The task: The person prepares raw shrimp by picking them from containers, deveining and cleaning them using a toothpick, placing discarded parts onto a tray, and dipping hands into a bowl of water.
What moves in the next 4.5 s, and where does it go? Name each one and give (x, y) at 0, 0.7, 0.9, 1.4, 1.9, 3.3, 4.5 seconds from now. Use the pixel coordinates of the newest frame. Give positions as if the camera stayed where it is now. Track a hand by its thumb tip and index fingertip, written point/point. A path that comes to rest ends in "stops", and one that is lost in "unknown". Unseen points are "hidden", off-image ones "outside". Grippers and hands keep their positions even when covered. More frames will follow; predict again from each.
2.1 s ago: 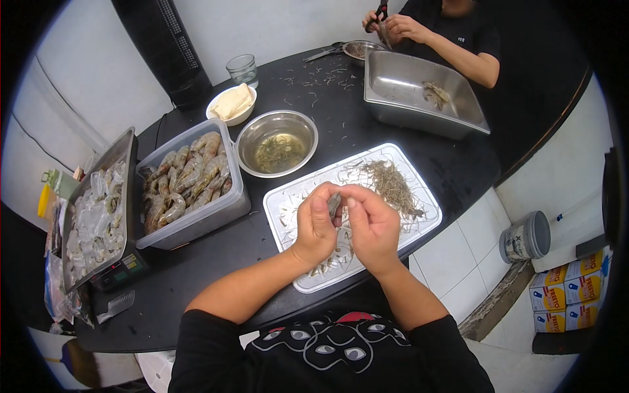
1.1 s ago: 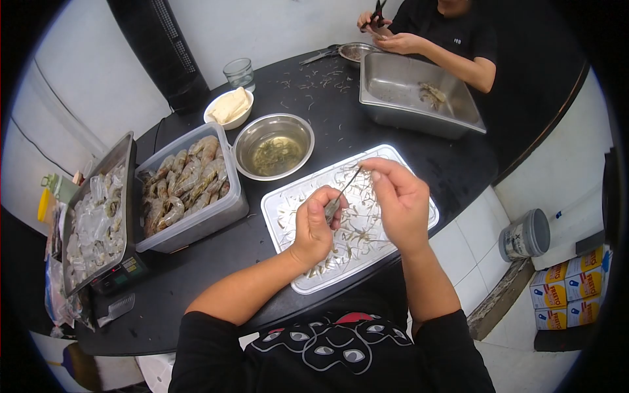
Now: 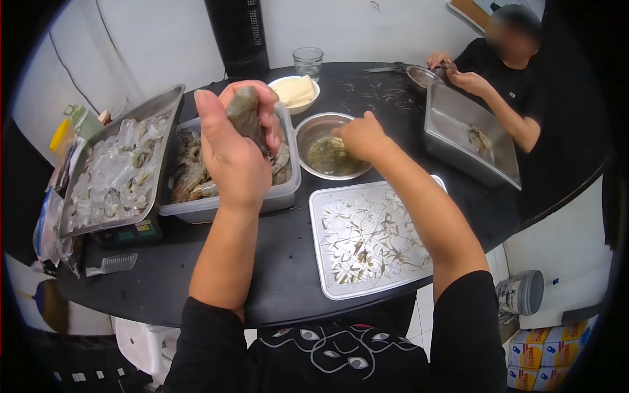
raw grey shrimp: (246, 116) (193, 102) (215, 98) hidden hidden hidden hidden
left hand: (194, 90)/(268, 101) (158, 77)/(219, 89) (202, 77)/(217, 105) (196, 99)/(188, 113) (205, 111)/(191, 118) (177, 181)/(183, 171) (176, 175)/(180, 167)
right hand: (351, 143)/(343, 143) (361, 149)/(359, 149) (370, 143)/(358, 138) (449, 185)/(434, 171) (474, 212)/(466, 199) (484, 225)/(478, 210) (486, 227)/(480, 212)

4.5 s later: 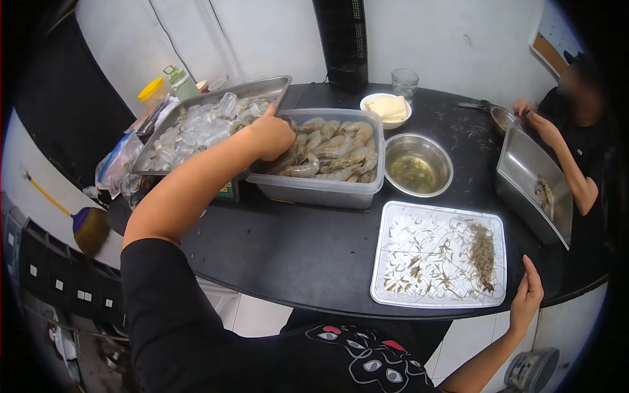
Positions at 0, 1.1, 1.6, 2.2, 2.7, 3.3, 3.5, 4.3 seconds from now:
left hand: (271, 152)/(276, 146) (270, 150)/(272, 141) (269, 147)/(266, 145) (273, 139)/(272, 135) (403, 166)/(417, 148) (404, 127)/(409, 103) (396, 133)/(402, 105) (408, 151)/(422, 123)
right hand: (528, 275)/(527, 259) (523, 275)/(521, 260) (524, 264)/(527, 251) (532, 258)/(535, 244) (535, 252)/(537, 239) (531, 249)/(532, 238) stops

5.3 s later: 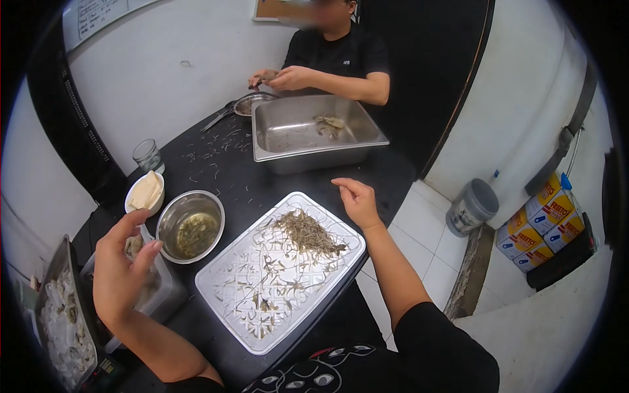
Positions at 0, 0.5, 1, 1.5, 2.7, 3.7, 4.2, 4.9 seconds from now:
left hand: (152, 251)/(145, 216) (155, 250)/(143, 215) (157, 250)/(142, 217) (163, 249)/(149, 217) (166, 247)/(152, 217) (169, 246)/(156, 217) (171, 248)/(158, 217) (203, 252)/(199, 232)

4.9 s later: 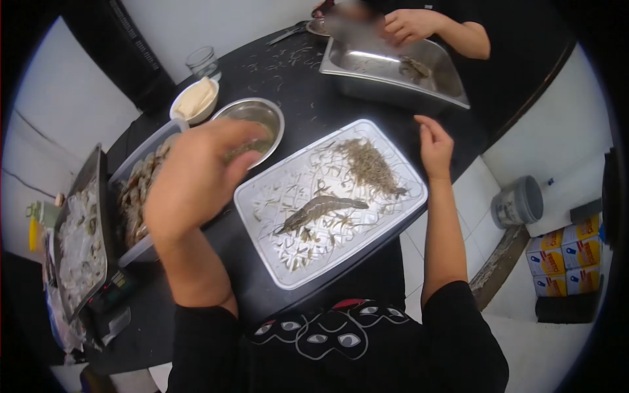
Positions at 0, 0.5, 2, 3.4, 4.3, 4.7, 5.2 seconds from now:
raw grey-brown shrimp: (319, 207) (320, 209) (293, 192) (268, 183) (280, 251) (281, 249) (279, 233)
thin wooden toothpick: hidden hidden (346, 192) (382, 155) (298, 234) (297, 233) (295, 208)
left hand: (255, 159)/(255, 136) (311, 223)/(299, 213) (254, 162)/(311, 178) (225, 162)/(281, 160) (287, 297)/(301, 217) (293, 286)/(301, 216) (294, 259)/(300, 200)
right hand: (423, 125)/(418, 117) (422, 126)/(417, 117) (351, 196)/(343, 183) (385, 159)/(386, 153) (330, 251)/(309, 239) (329, 251)/(306, 237) (319, 228)/(300, 206)

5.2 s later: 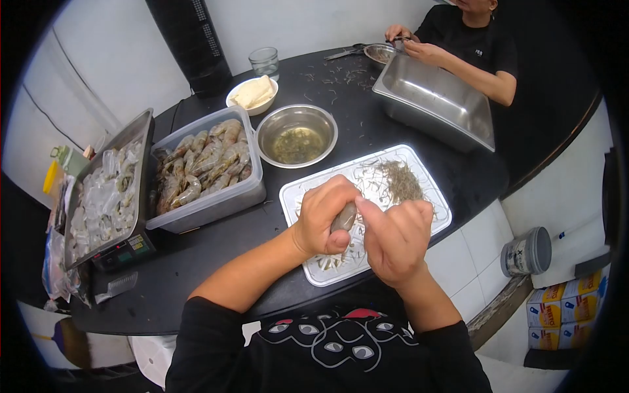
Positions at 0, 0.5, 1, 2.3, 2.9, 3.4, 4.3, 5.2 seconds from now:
raw grey-brown shrimp: (344, 217) (347, 204) (342, 202) (344, 202) (306, 170) (269, 158) (317, 178) (331, 169)
thin wooden toothpick: (357, 201) hidden hidden (364, 182) hidden hidden (337, 179) (337, 163)
left hand: (352, 242)/(358, 198) (359, 220)/(358, 187) (355, 223)/(352, 184) (347, 220)/(358, 191) (288, 184)/(327, 157) (218, 152)/(296, 149) (283, 167)/(337, 173) (321, 162)/(333, 164)
right hand: (371, 223)/(363, 199) (365, 203)/(358, 184) (357, 193)/(351, 183) (372, 187)/(359, 178) (374, 160)/(361, 155) (307, 136)/(308, 136) (349, 188)/(338, 165) (359, 187)/(347, 166)

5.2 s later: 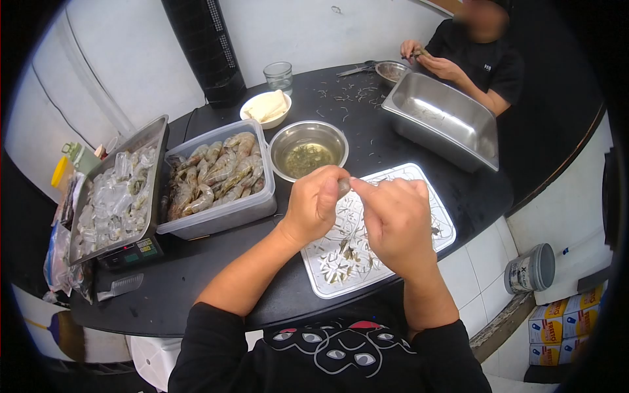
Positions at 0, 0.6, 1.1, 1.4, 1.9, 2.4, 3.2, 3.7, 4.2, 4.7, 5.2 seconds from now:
raw grey-brown shrimp: (342, 187) (343, 188) (345, 187) (345, 185) (346, 188) (345, 193) (305, 162) (204, 132) (192, 133) (165, 140) hidden
thin wooden toothpick: (349, 181) hidden hidden hidden hidden hidden (371, 152) hidden hidden hidden hidden
left hand: (334, 179)/(344, 182) (332, 177)/(346, 182) (341, 178)/(347, 186) (341, 176)/(346, 186) (340, 179)/(349, 183) (327, 180)/(354, 182) (275, 146)/(318, 154) (169, 112)/(220, 121) (162, 111)/(211, 118) (176, 129)/(167, 132) (163, 157)/(165, 153)
right hand: (368, 204)/(358, 184) (369, 205)/(357, 185) (360, 202)/(355, 181) (359, 194)/(355, 174) (354, 186)/(351, 173) (359, 180)/(350, 171) (379, 154)/(368, 147) (316, 156)/(317, 155) (321, 153)/(322, 152) (322, 148)/(317, 149) (321, 147)/(307, 145)

